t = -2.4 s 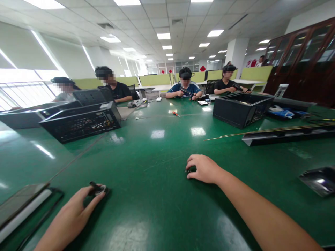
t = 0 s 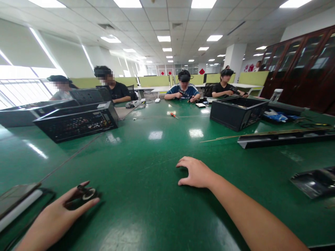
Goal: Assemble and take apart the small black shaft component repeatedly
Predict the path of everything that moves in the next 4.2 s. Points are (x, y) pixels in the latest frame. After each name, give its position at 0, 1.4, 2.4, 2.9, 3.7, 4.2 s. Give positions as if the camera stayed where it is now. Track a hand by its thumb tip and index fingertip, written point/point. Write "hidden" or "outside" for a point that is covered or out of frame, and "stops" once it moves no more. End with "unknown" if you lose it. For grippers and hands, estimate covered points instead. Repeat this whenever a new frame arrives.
black shaft with cylindrical metal base: (87, 194) (165, 178) (166, 177) stops
left hand: (92, 194)/(90, 189) (168, 183)/(171, 175) (171, 182)/(173, 174) stops
right hand: (179, 185)/(175, 168) (173, 180)/(171, 178) (174, 179)/(173, 180) stops

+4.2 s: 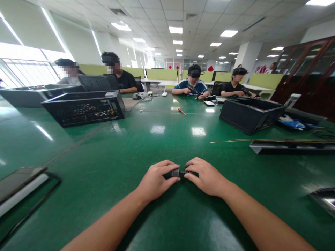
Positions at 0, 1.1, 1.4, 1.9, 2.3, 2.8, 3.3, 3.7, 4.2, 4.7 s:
black shaft with cylindrical metal base: (175, 173) (175, 172) (175, 171) (175, 172) (174, 170) (173, 170) (172, 169) (172, 168) (171, 168) (167, 163)
small black coil spring sleeve: (191, 174) (192, 172) (192, 171) (193, 172) (194, 171) (194, 170) (195, 169) (195, 168) stops
left hand: (178, 178)/(182, 169) (178, 177)/(181, 167) (177, 177)/(180, 167) (177, 176)/(180, 167) (176, 175)/(180, 167) (175, 175)/(179, 166) (174, 174)/(178, 165) (174, 172)/(177, 164) (173, 172)/(176, 164) (170, 167)/(171, 159)
right hand: (185, 175)/(183, 176) (186, 175)/(184, 174) (186, 174)/(184, 173) (186, 174)/(184, 173) (186, 173)/(185, 172) (187, 172)/(185, 172) (187, 171)/(185, 171) (188, 171)/(186, 170) (189, 170)/(187, 169) (191, 169)/(190, 169)

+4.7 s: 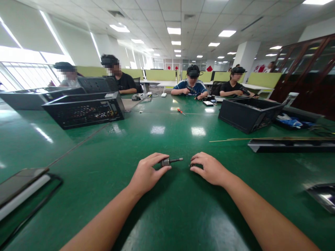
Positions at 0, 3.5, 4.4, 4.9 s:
black shaft with cylindrical metal base: (167, 162) (98, 175) (174, 173) (174, 174)
small black coil spring sleeve: (197, 166) hidden (188, 174) (188, 175)
left hand: (170, 166)/(170, 158) (111, 178)/(106, 171) (177, 178)/(179, 171) (178, 179)/(179, 172)
right hand: (190, 168)/(189, 167) (186, 199)/(174, 181) (182, 177)/(179, 175) (181, 179)/(180, 176)

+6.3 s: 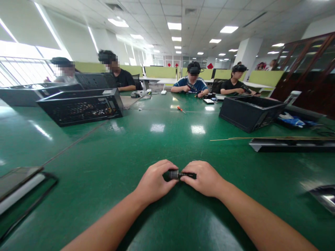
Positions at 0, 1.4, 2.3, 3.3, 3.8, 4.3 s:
right hand: (181, 178)/(181, 177) (183, 177)/(183, 176) (184, 176)/(182, 176) (185, 176)/(183, 174) stops

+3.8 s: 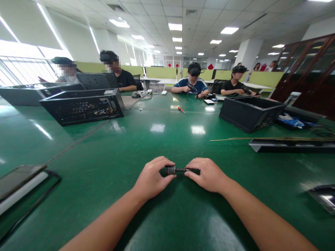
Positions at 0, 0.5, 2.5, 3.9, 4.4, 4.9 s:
black shaft with cylindrical metal base: (172, 170) (171, 169) (87, 176) (104, 178) (99, 180) hidden
small black coil spring sleeve: (193, 171) (194, 170) (194, 168) hidden (190, 191) (190, 191)
left hand: (173, 175)/(176, 168) (173, 173)/(175, 167) (96, 175)/(86, 161) (122, 156)/(117, 151) (91, 169)/(89, 169) unknown
right hand: (186, 173)/(184, 173) (187, 172)/(185, 171) (189, 172)/(187, 169) (200, 207)/(181, 186) (200, 210)/(179, 188) (200, 211)/(179, 188)

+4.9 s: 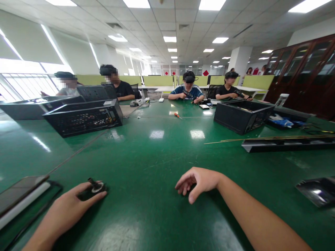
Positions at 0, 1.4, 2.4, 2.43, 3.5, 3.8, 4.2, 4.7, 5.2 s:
small black coil spring sleeve: (185, 193) (182, 180) (183, 179) (183, 179) (183, 178) stops
right hand: (193, 210)/(175, 190) (176, 185)/(174, 181) (176, 182)/(175, 181) stops

